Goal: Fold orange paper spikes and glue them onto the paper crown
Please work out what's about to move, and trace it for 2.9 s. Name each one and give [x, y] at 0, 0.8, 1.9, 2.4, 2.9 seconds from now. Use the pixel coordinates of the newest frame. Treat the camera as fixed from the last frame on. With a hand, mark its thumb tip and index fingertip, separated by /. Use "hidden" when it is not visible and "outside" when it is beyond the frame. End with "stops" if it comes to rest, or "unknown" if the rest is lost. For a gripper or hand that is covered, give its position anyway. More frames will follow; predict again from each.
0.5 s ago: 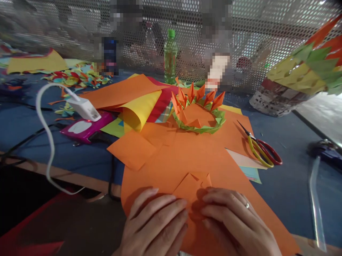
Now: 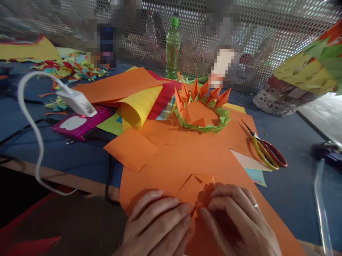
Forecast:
left hand: [183, 226]/[190, 222] [202, 230]/[198, 202] unknown
right hand: [208, 209]/[213, 213] [208, 210]/[213, 214] [214, 210]/[214, 207] [220, 214]/[209, 213] [225, 225]/[208, 215]

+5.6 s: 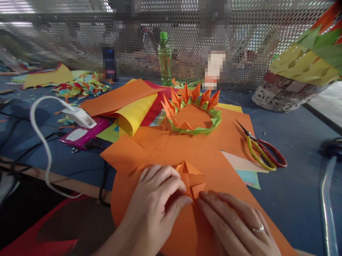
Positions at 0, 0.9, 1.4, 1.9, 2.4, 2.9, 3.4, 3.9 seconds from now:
left hand: [186, 191]/[182, 200] [189, 194]/[190, 204] [188, 194]/[188, 205] [190, 195]/[188, 204] [191, 194]/[190, 202] [191, 192]/[189, 201] [187, 191]/[192, 188] [183, 189]/[188, 188]
right hand: [220, 224]/[202, 202] [208, 194]/[201, 200] [209, 203]/[203, 201] [204, 207]/[203, 207] [205, 206]/[205, 206] [209, 224]/[198, 210] [205, 217]/[198, 210] unknown

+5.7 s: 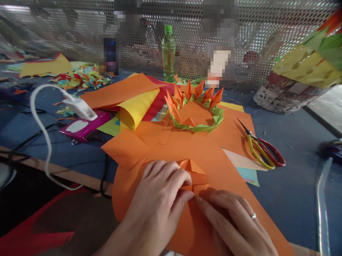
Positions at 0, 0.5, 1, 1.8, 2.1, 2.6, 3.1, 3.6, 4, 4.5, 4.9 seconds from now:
left hand: [189, 186]/[188, 191] [185, 184]/[178, 172] [172, 175]/[172, 169] [189, 228]/[193, 205] [188, 228]/[192, 207] [189, 226]/[192, 205] [189, 221]/[196, 203] [190, 225]/[196, 203] [188, 222]/[196, 202] [190, 225]/[195, 204] [189, 226]/[195, 205]

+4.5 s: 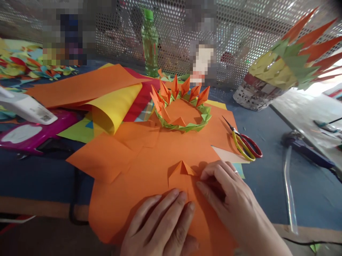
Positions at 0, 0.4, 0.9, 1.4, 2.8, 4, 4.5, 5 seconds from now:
small folded orange paper: [184, 180] [184, 180] [186, 186] [188, 189] [198, 196] [189, 194] [189, 192] [188, 191]
left hand: [187, 231]/[191, 208] [187, 234]/[191, 209] [191, 242]/[193, 207] [160, 194]/[191, 170] [184, 209]/[199, 196] [170, 226]/[184, 209] [172, 228]/[186, 207] [167, 218]/[182, 209]
right hand: [201, 183]/[205, 186] [202, 181]/[205, 187] [209, 194]/[205, 196] [191, 218]/[192, 207] [213, 218]/[199, 214] [199, 212]/[193, 212] [199, 211]/[195, 208] [200, 200]/[200, 204]

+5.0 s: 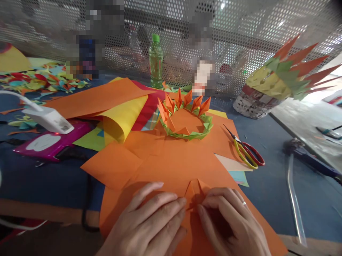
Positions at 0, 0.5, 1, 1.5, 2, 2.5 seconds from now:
left hand: [176, 224]/[189, 216] [182, 224]/[192, 210] [190, 228]/[191, 209] [189, 227]/[191, 211] [185, 220]/[189, 214] [182, 219]/[192, 213]
right hand: [205, 208]/[206, 212] [204, 207]/[207, 214] [204, 205]/[207, 211] [212, 208]/[210, 201] [218, 205]/[211, 199] [220, 208]/[213, 203]

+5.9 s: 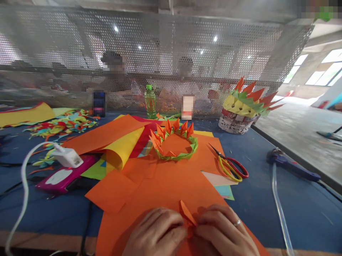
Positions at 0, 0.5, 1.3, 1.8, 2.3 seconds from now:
right hand: [200, 235]/[196, 234] [200, 235]/[197, 233] [205, 235]/[201, 233] [204, 230]/[203, 226] [202, 227]/[204, 225]

